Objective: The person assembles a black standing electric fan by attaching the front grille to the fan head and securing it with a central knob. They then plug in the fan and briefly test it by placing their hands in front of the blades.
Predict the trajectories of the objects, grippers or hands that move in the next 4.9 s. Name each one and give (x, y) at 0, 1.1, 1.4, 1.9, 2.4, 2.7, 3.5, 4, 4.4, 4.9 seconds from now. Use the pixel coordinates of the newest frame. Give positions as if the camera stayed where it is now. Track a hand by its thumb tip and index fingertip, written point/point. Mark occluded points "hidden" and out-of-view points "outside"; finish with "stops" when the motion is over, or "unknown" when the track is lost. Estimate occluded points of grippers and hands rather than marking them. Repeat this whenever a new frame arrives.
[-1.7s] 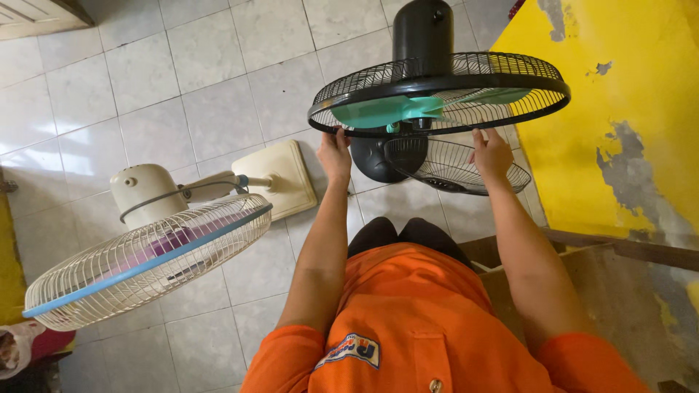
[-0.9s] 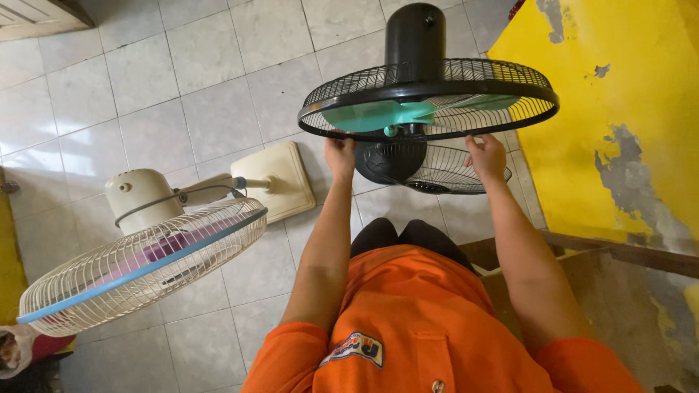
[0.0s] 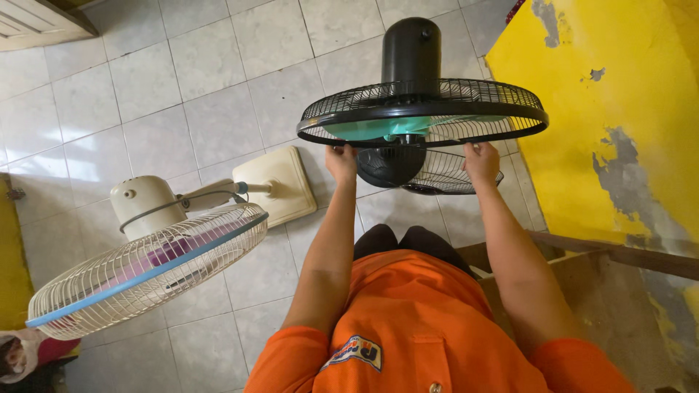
black wire front grille: (437, 174) (438, 189) (416, 196) (404, 191) (401, 202) (398, 196) (416, 193) (424, 189) (422, 190) (422, 196)
black standing fan with green blades: (415, 111) (410, 112) (410, 112) (416, 111) (416, 112) (427, 110) (429, 114) (432, 114) (438, 117) (430, 121)
left hand: (349, 144)/(342, 139) (380, 163)/(368, 154) (431, 175)/(427, 164) (432, 162)/(424, 130) (420, 176)/(412, 153) (410, 174)/(404, 177) (353, 146)/(352, 143) (353, 142)/(352, 145) (332, 142)/(332, 140) (317, 139)/(313, 127)
right hand: (467, 143)/(465, 145) (454, 151)/(463, 158) (460, 149)/(467, 151) (477, 136)/(478, 129) (443, 142)/(443, 141) (436, 143)/(433, 148) (411, 164)/(420, 156) (409, 166)/(422, 152) (412, 169)/(426, 141) (418, 174)/(437, 141)

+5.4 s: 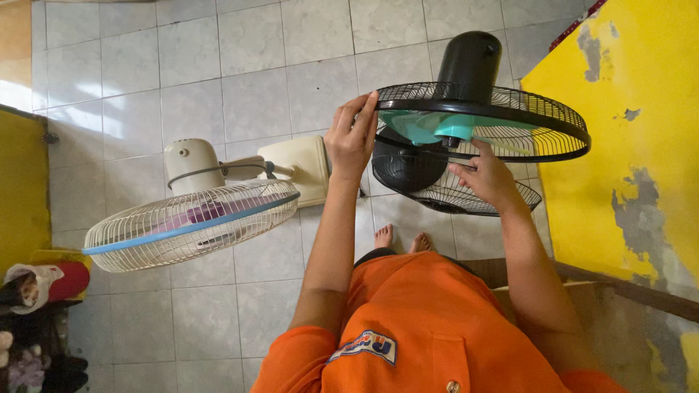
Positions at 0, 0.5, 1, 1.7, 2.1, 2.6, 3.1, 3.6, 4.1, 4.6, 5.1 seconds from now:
black wire front grille: (457, 194) (467, 192) (462, 192) (474, 191) (469, 192) (472, 193) (472, 193) (470, 196) (479, 193) (507, 198) (454, 194)
left hand: (372, 110)/(373, 95) (387, 115)/(391, 93) (352, 119)/(351, 105) (350, 122)/(346, 111) (351, 120)/(347, 111) (351, 123)/(348, 111) (353, 130)/(349, 113) (350, 131)/(346, 120) (358, 119)/(355, 102) (384, 116)/(381, 98) (355, 161)/(381, 159)
right hand: (451, 169)/(471, 140) (447, 162)/(472, 136) (445, 164)/(476, 128) (445, 163)/(476, 126) (445, 163)/(477, 127) (445, 162)/(474, 126) (446, 160)/(472, 130) (446, 163)/(473, 127) (457, 166)/(487, 139) (523, 177)/(556, 162) (544, 209)/(555, 200)

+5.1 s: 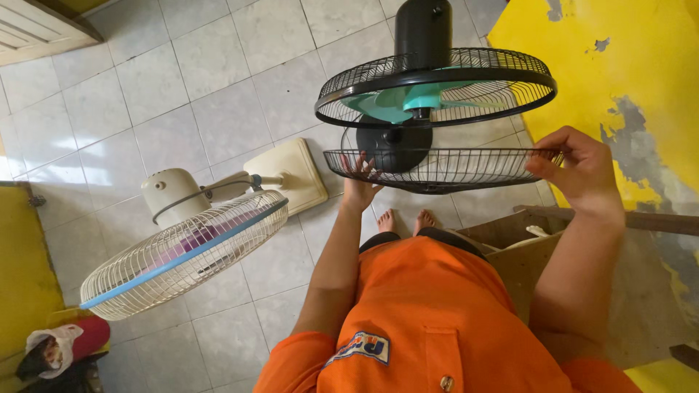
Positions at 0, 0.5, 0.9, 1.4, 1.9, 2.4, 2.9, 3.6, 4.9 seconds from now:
black wire front grille: (441, 169) (428, 149) (434, 134) (436, 123) (437, 122) (431, 120) stops
left hand: (341, 157)/(366, 149) (319, 146)/(343, 139) (324, 132)/(343, 128) (321, 130)/(338, 119) (320, 133)/(334, 116) (307, 136)/(327, 114) (313, 137)/(332, 114) (356, 147)/(324, 120) (310, 151)/(334, 130)
right hand: (528, 164)/(538, 153) (521, 152)/(554, 127) (534, 125)/(555, 113) (535, 121)/(554, 100) (535, 117)/(556, 101) (530, 118)/(555, 94) (529, 113)/(556, 90) (529, 110)/(554, 74) (439, 92)/(466, 66)

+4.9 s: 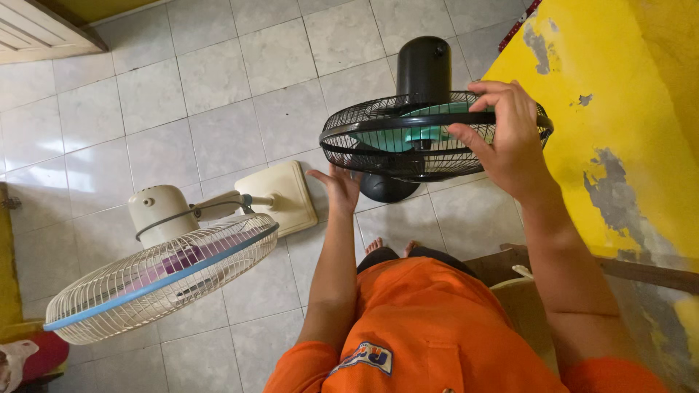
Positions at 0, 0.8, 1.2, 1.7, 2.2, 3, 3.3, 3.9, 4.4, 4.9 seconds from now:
black wire front grille: (431, 153) (431, 153) (439, 151) (440, 147) (447, 149) (436, 151) (441, 149) (457, 143) (457, 145) (458, 138)
black standing fan with green blades: (426, 124) (427, 122) (431, 122) (434, 116) (435, 121) (427, 120) (431, 119) (444, 114) stops
left hand: (311, 172)/(335, 151) (342, 158)/(368, 149) (344, 158)/(366, 150) (339, 161)/(365, 147) (342, 164)/(365, 148) (337, 155)/(350, 143) (323, 161)/(344, 141) (328, 144)/(341, 128) (326, 145)/(341, 137) (328, 134)/(333, 122)
right hand: (450, 131)/(477, 109) (451, 140)/(458, 129) (451, 144)/(476, 107) (459, 138)/(473, 95) (491, 164)/(553, 97) (508, 167)/(540, 103) (511, 168)/(545, 107) (519, 163)/(558, 106) stops

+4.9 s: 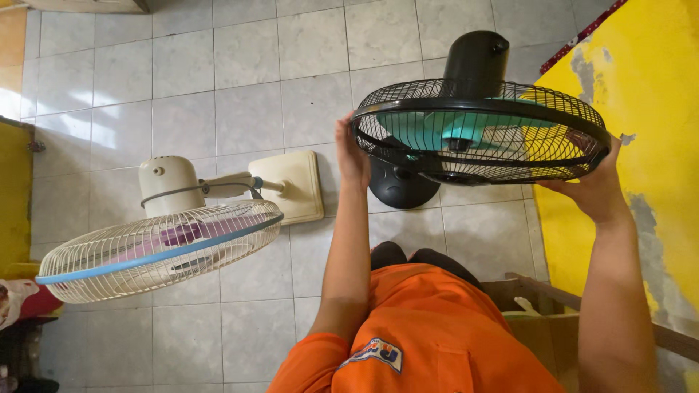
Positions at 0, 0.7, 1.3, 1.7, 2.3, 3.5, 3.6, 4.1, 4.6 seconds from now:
black wire front grille: (478, 148) (484, 147) (483, 147) (481, 146) (484, 145) (481, 145) (481, 145) (465, 166) (466, 162)
black standing fan with green blades: (469, 119) (469, 116) (469, 116) (466, 115) (461, 115) (455, 118) (453, 119) (445, 139) (448, 135)
left hand: (348, 125)/(354, 114) (365, 115)/(358, 104) (361, 118)/(365, 91) (383, 115)/(366, 95) (420, 121)/(376, 90) (446, 120)/(425, 84) (424, 121)/(397, 79) (327, 129)/(346, 121) (338, 137)/(356, 131)
right hand: (540, 181)/(588, 134) (537, 181)/(587, 133) (536, 178)/(586, 133) (537, 178)/(585, 133) (531, 179)/(582, 132) (527, 178)/(579, 127) (527, 180)/(580, 128) (520, 190)/(559, 154) (522, 183)/(553, 158)

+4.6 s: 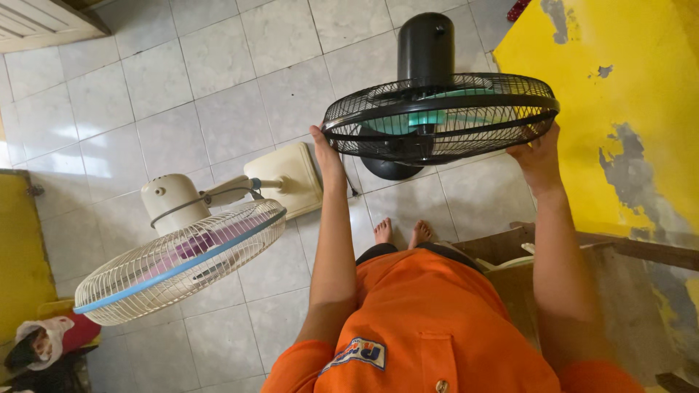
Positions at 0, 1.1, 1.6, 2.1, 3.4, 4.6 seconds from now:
black power cord: (348, 180) hidden hidden (339, 164) (357, 143) (350, 149)
left hand: (311, 130)/(331, 119) (303, 144)/(326, 131) (312, 161)/(331, 153) (366, 177)/(369, 178) (350, 177)/(368, 177) (354, 183)/(354, 186)
right hand: (506, 143)/(534, 112) (526, 145)/(534, 125) (531, 167)/(517, 156) (408, 181)/(406, 185) (356, 183)/(354, 184) (352, 193)/(355, 193)

